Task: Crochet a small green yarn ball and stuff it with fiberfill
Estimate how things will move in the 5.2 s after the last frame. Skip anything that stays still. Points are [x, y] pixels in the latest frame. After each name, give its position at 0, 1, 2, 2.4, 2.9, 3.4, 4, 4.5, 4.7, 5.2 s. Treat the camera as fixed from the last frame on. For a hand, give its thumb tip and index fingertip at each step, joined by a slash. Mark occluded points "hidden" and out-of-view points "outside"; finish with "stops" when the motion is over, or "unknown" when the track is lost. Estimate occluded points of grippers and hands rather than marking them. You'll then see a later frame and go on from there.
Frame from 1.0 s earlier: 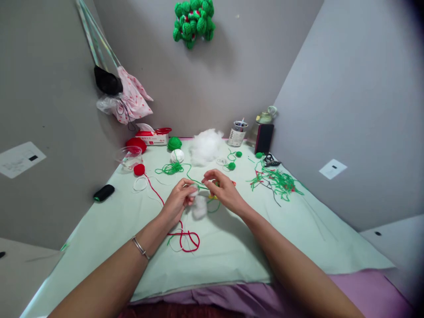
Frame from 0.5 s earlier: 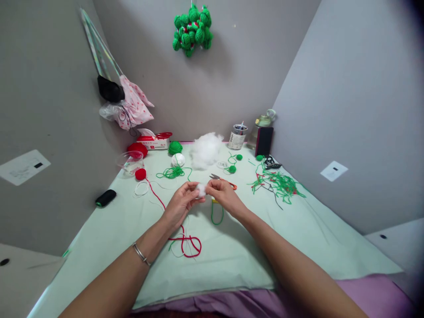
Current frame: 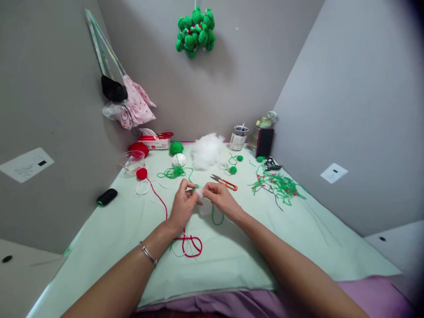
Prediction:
small tuft of white fiberfill: [201, 196] [203, 193] [198, 194] [199, 191] [195, 197] [198, 193] [200, 190] [197, 197] [200, 190] [198, 188]
yellow crochet hook: [216, 201] [214, 201] [225, 205] [224, 205] [223, 206] [218, 203] [213, 199] [224, 206] [213, 200] [217, 200]
left hand: [203, 192]/[195, 188] [205, 189]/[200, 187] [204, 191]/[195, 188] [201, 185]/[197, 187] [196, 183]/[197, 182] [202, 188]/[194, 188] [201, 185]/[198, 185] [199, 184]/[199, 184] [196, 180]/[195, 184] [197, 184]/[194, 188]
right hand: [201, 191]/[206, 198] [203, 188]/[209, 194] [200, 195]/[204, 201] [201, 190]/[208, 196] [196, 199]/[206, 202] [199, 189]/[205, 198] [201, 189]/[208, 195] [197, 199]/[208, 201] [199, 189]/[210, 196] [204, 183]/[211, 193]

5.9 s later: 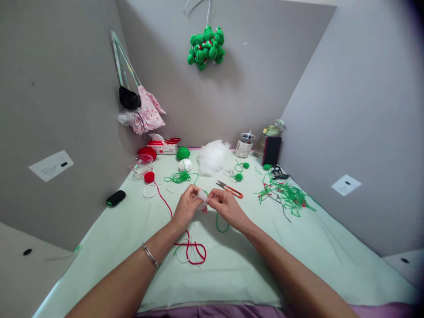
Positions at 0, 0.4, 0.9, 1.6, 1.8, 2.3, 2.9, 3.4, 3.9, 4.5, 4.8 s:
small tuft of white fiberfill: [202, 198] [202, 200] [202, 207] [199, 209] [198, 207] [203, 207] [201, 210] [210, 202] [205, 201] [206, 196] [203, 197]
yellow crochet hook: hidden hidden [229, 215] [229, 213] hidden hidden hidden [218, 209] hidden hidden hidden
left hand: [209, 196]/[201, 195] [204, 189]/[202, 193] [209, 195]/[200, 193] [202, 188]/[202, 185] [205, 191]/[202, 192] [204, 191]/[204, 193] [203, 191]/[203, 189] [211, 198]/[204, 198] [209, 198]/[201, 198] [211, 199]/[203, 198] [206, 192]/[206, 194]
right hand: [205, 201]/[210, 206] [207, 198]/[212, 203] [205, 200]/[209, 206] [203, 203]/[206, 209] [207, 196]/[210, 202] [208, 200]/[210, 203] [207, 206]/[207, 211] [214, 200]/[215, 203] [209, 202]/[210, 207] [210, 198]/[213, 202] [206, 201]/[208, 207]

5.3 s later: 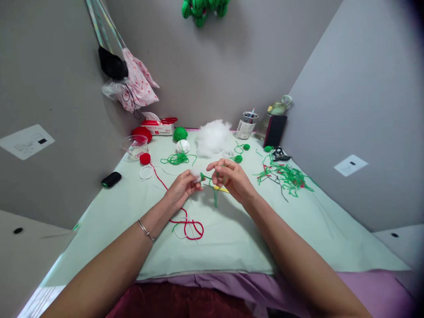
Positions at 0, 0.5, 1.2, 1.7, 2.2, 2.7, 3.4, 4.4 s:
small green crochet piece: [202, 177] [205, 179] [204, 181] [203, 178] [203, 175] [206, 172] [206, 172] [190, 163]
small tuft of white fiberfill: [197, 178] [200, 180] [200, 179] [203, 178] [205, 186] [209, 180] [205, 179] [191, 178]
left hand: [198, 169]/[201, 169] [201, 171]/[204, 170] [203, 173]/[204, 175] [212, 181]/[199, 176] [209, 178]/[200, 175] [210, 175]/[203, 173] [208, 171]/[200, 174] [193, 165]/[192, 160]
right hand: [215, 167]/[217, 173] [202, 183]/[208, 186] [204, 180]/[209, 186] [206, 178]/[210, 182] [207, 178]/[211, 185] [209, 176]/[213, 181] [208, 180]/[209, 181] [222, 187]/[216, 184]

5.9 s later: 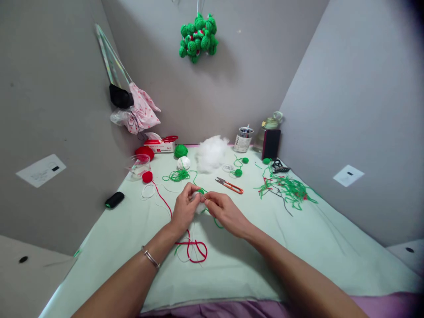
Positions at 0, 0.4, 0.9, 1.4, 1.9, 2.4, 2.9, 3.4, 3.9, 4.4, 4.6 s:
small green crochet piece: [201, 192] [200, 191] [197, 192] [186, 183] [198, 190] [200, 189] [203, 190] [208, 191] stops
small tuft of white fiberfill: [199, 207] [199, 201] [195, 202] [190, 198] [196, 204] [199, 203] [202, 203] [209, 203] [208, 199] stops
yellow crochet hook: [217, 217] [220, 216] [223, 218] [226, 220] [248, 208] stops
left hand: [203, 193]/[200, 192] [200, 191]/[199, 190] [199, 194]/[197, 189] [187, 184]/[185, 183] [197, 187]/[194, 190] [201, 187]/[196, 190] [204, 189]/[199, 194] [212, 192]/[204, 195] stops
right hand: [202, 201]/[203, 206] [202, 201]/[198, 207] [205, 204]/[191, 210] [211, 221]/[200, 229] [247, 163]/[245, 157] [211, 191]/[217, 201] [207, 199]/[210, 203] [211, 195]/[216, 202] [211, 199]/[214, 203] [207, 199]/[210, 204] [209, 197]/[214, 202]

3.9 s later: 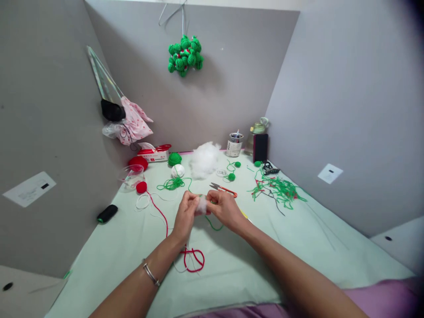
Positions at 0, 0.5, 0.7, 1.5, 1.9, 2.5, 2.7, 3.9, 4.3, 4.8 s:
right hand: [205, 205]/[209, 209] [202, 206]/[204, 211] [203, 204]/[208, 208] [205, 196]/[209, 202] [203, 205]/[204, 210] [204, 210]/[206, 212] [204, 206]/[207, 209] [203, 207]/[207, 209] [206, 200]/[208, 203] [202, 205]/[204, 209]

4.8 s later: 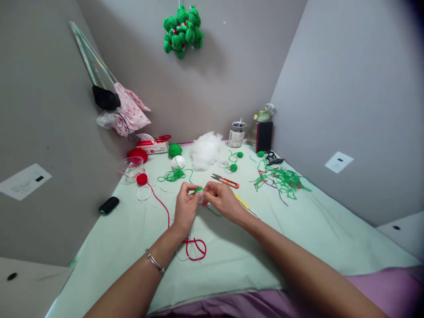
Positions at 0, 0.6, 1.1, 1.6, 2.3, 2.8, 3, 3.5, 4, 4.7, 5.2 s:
right hand: [204, 196]/[205, 201] [204, 198]/[205, 203] [208, 192]/[211, 194] [203, 193]/[206, 197] [204, 197]/[204, 202] [208, 189]/[207, 186] [203, 194]/[205, 197] [204, 195]/[208, 199] [207, 192]/[209, 199] [205, 191]/[208, 197] [202, 198]/[202, 205]

